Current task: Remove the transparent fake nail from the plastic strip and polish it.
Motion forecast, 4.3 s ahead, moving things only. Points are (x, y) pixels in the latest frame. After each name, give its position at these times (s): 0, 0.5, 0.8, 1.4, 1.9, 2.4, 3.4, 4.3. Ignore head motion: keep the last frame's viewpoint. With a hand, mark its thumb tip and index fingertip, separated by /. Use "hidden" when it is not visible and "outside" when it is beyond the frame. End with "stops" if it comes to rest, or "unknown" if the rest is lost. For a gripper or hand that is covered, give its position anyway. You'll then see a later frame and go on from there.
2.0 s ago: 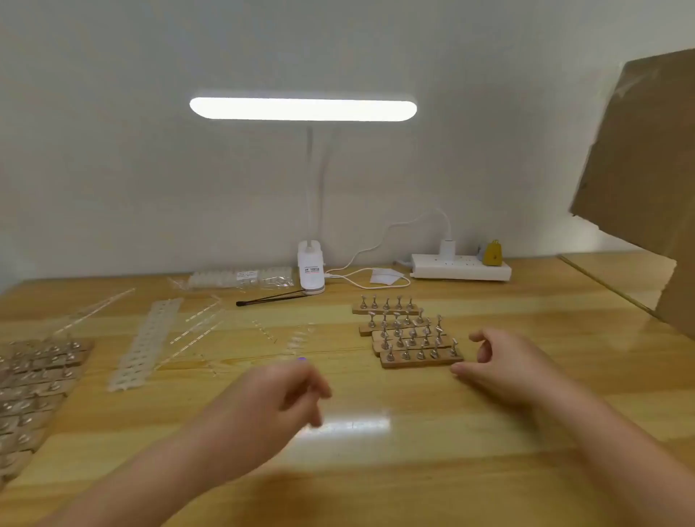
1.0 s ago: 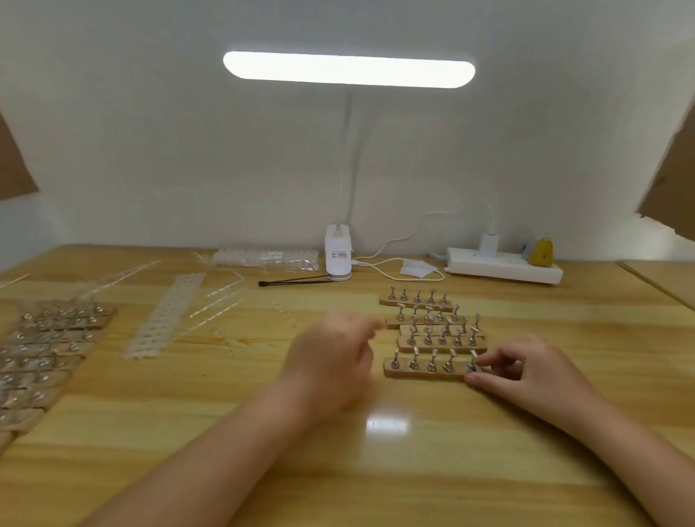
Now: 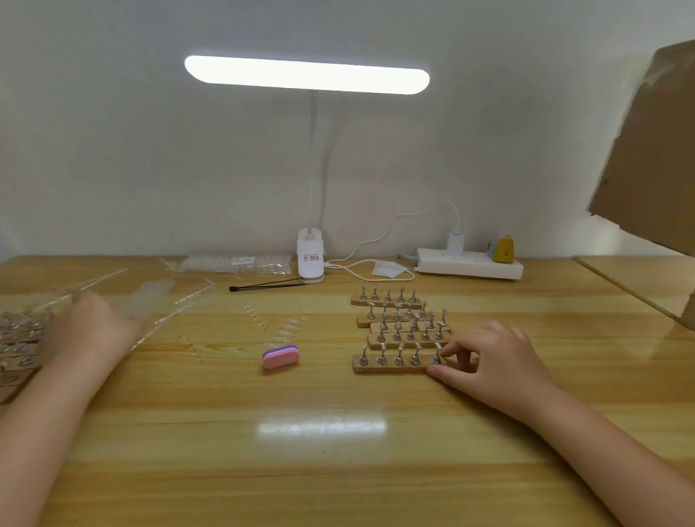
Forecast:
wooden stand with metal pegs: (399, 364) (368, 363) stops
long strip of clear fake nails: (143, 301) (346, 271) (377, 292) (329, 307) (328, 312) (320, 315) (349, 329) (353, 335)
left hand: (143, 316)/(93, 320) (299, 302)/(297, 251) (319, 313)/(308, 265) (359, 321)/(359, 323) (337, 327)/(329, 342) (339, 311)/(334, 317) (392, 359)/(400, 361) (351, 330)/(344, 333)
right hand: (427, 366)/(439, 357) (444, 305)/(430, 292) (438, 313)/(425, 307) (399, 337)/(386, 328) (377, 344)/(365, 358) (404, 332)/(383, 336) (388, 337)/(366, 346) (387, 344)/(378, 367)

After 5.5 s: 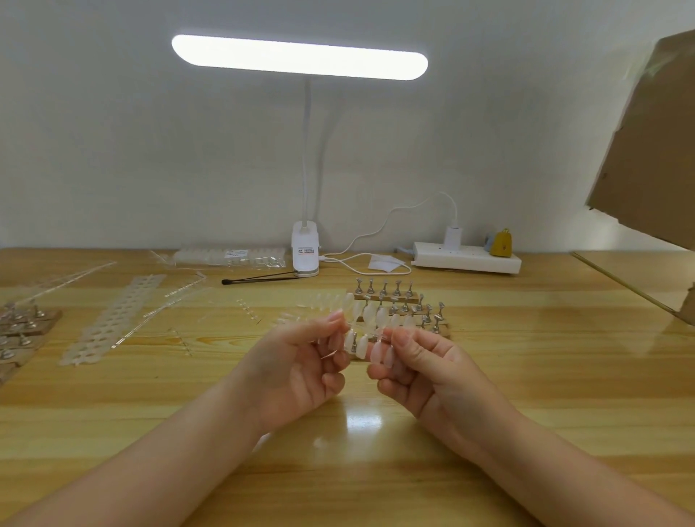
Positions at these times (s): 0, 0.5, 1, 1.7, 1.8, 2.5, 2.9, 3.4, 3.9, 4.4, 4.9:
wooden stand with metal pegs: (361, 353) (361, 353) (361, 353) (361, 353) (361, 353) (390, 354) (389, 354) (363, 353) stops
long strip of clear fake nails: (353, 328) (352, 328) (344, 309) (237, 302) (238, 286) (246, 301) (232, 283) (212, 259) (384, 363) (381, 346) (383, 347)
short strip of clear fake nails: hidden hidden hidden (267, 325) (267, 325) (267, 325) (267, 316) (243, 285) (389, 379) (394, 364) (385, 365)
left hand: (347, 325)/(346, 331) (345, 319)/(340, 333) (345, 306)/(343, 311) (239, 303)/(230, 320) (254, 294)/(249, 302) (242, 302)/(241, 327) (270, 314)/(236, 335) (230, 268)/(229, 265) (358, 356)/(369, 324) (272, 265)/(289, 287) (363, 299)/(353, 303)
right hand: (391, 333)/(379, 338) (395, 330)/(379, 334) (386, 341)/(370, 332) (436, 319)/(440, 310) (424, 345)/(442, 305) (418, 349)/(436, 301) (417, 347)/(437, 303) (398, 349)/(407, 319) (375, 333)/(360, 328) (386, 340)/(380, 327) (383, 343)/(380, 325)

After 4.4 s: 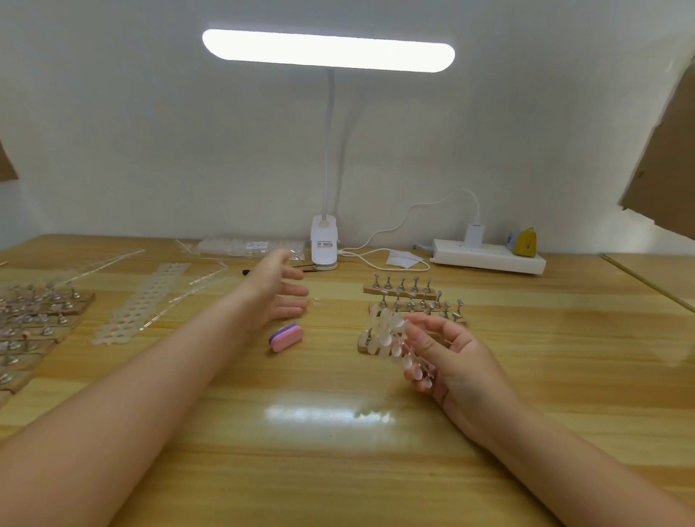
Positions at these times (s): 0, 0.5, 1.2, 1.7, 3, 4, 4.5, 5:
long strip of clear fake nails: (397, 339) (398, 341) (271, 313) hidden (274, 318) stops
short strip of clear fake nails: (410, 359) (401, 359) (284, 315) (361, 295) hidden (368, 386) (359, 364) (349, 344)
single transparent fake nail: hidden hidden hidden hidden hidden (398, 345) (412, 331) (396, 341)
left hand: (292, 257)/(308, 280) (381, 292)/(370, 296) (262, 289)/(253, 300) (344, 281)/(337, 270) (388, 340)/(393, 338) (402, 343)/(398, 368) (346, 324)/(353, 315) (403, 349)/(400, 334)
right hand: (403, 334)/(397, 322) (400, 337)/(397, 319) (407, 328)/(390, 344) (406, 326)/(395, 325) (389, 348)/(387, 350) (403, 350)/(401, 367) (418, 340)/(405, 330) (402, 348)/(393, 329)

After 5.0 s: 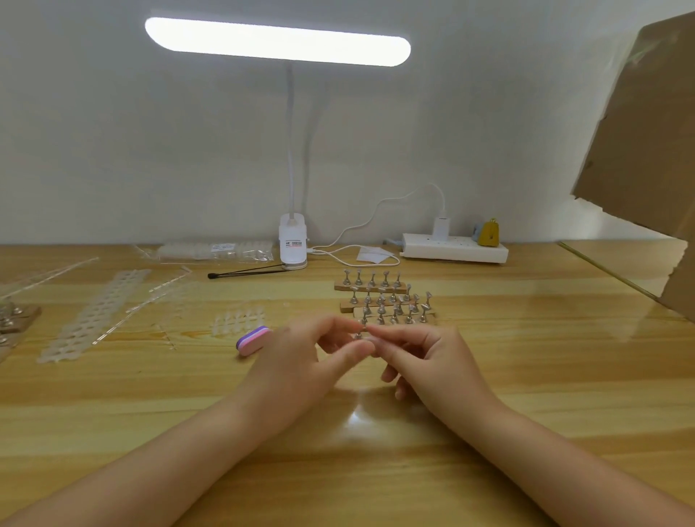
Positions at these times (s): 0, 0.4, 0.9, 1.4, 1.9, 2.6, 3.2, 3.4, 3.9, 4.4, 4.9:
pink and purple nail buffer: (253, 341) (253, 341) (253, 341) (270, 327) (285, 315) (380, 340) (378, 345) (342, 325) (372, 336) (365, 343) (388, 356)
short strip of clear fake nails: (316, 343) (308, 326) (308, 326) (308, 326) (308, 326) hidden hidden hidden hidden hidden hidden
single transparent fake nail: (365, 337) (360, 339) (364, 340) (392, 316) (385, 320) (384, 328) (383, 334) stops
left hand: (371, 344)/(369, 329) (370, 348)/(370, 345) (371, 349)/(372, 336) (277, 312)/(253, 333) (295, 303)/(284, 293) (375, 344)/(382, 323) (370, 340)/(379, 326) (349, 335)/(364, 323) (371, 336)/(375, 315) (365, 344)/(375, 323) (373, 352)/(394, 347)
right hand: (371, 343)/(362, 325) (365, 353)/(354, 329) (363, 344)/(356, 344) (386, 319)/(386, 338) (389, 323)/(379, 329) (382, 318)/(380, 348) (377, 319)/(368, 350) (375, 321)/(372, 350) (376, 326)/(373, 348) (383, 318)/(380, 342) (373, 323)/(375, 357)

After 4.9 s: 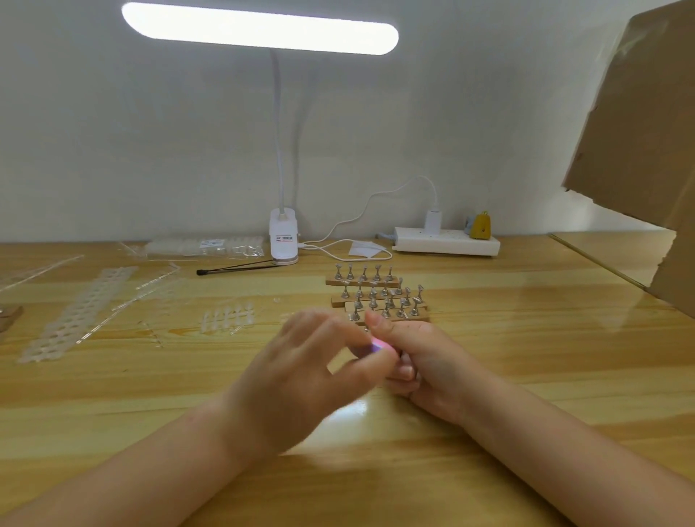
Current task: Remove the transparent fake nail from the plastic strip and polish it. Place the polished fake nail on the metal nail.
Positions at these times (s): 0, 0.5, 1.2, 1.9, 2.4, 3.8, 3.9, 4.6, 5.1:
pink and purple nail buffer: (376, 349) (343, 329) (343, 327) (355, 329) (376, 352) (359, 346) (362, 336) (306, 343) hidden
single transparent fake nail: (375, 332) (374, 333) (373, 333) (373, 328) hidden (376, 334) (376, 335) (371, 339) (345, 344)
left hand: (362, 346)/(384, 340) (336, 332)/(362, 324) (344, 336)/(361, 323) (359, 336)/(360, 312) (365, 348)/(392, 347) (359, 348)/(366, 329) (359, 342)/(364, 320) (346, 332)/(342, 311) (370, 361)/(345, 347)
right hand: (363, 316)/(365, 350) (367, 314)/(370, 344) (369, 314)/(372, 341) (373, 313)/(375, 338) (360, 320)/(354, 350) (372, 312)/(378, 340) (369, 314)/(372, 342) (371, 319)/(368, 345) (373, 301)/(376, 349)

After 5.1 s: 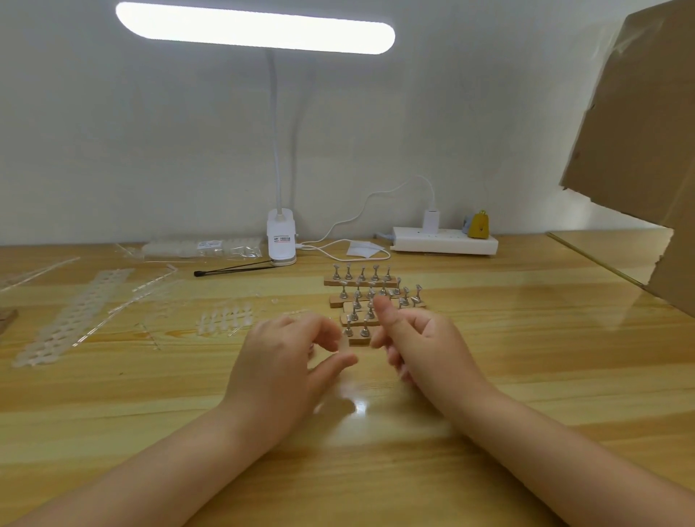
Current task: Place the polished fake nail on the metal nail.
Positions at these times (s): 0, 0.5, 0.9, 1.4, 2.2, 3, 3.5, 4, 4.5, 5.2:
wooden stand with metal pegs: (359, 337) (366, 336) (367, 340) (368, 343) (335, 348) stops
single transparent fake nail: (343, 344) (326, 343) (322, 332) (324, 333) (353, 344) (352, 343) (354, 339) (358, 341) (404, 313) (403, 320)
small metal nail holder peg: hidden (403, 328) (404, 332) (404, 330) (358, 349) hidden hidden hidden (404, 327) (403, 331)
left hand: (368, 362)/(343, 348) (336, 344)/(324, 336) (332, 336)/(318, 328) (332, 336)/(319, 326) (364, 353)/(350, 339) (363, 356)/(349, 342) (374, 354)/(372, 343) (356, 327)/(357, 345) (281, 320)/(275, 318) (304, 331)/(302, 326)
right hand: (371, 301)/(375, 350) (393, 335)/(404, 322) (398, 339)/(406, 326) (402, 330)/(399, 328) (354, 358)/(349, 348) (357, 356)/(349, 346) (367, 344)/(360, 339) (366, 347)/(360, 342) (401, 322)/(405, 333) (399, 318)/(404, 339)

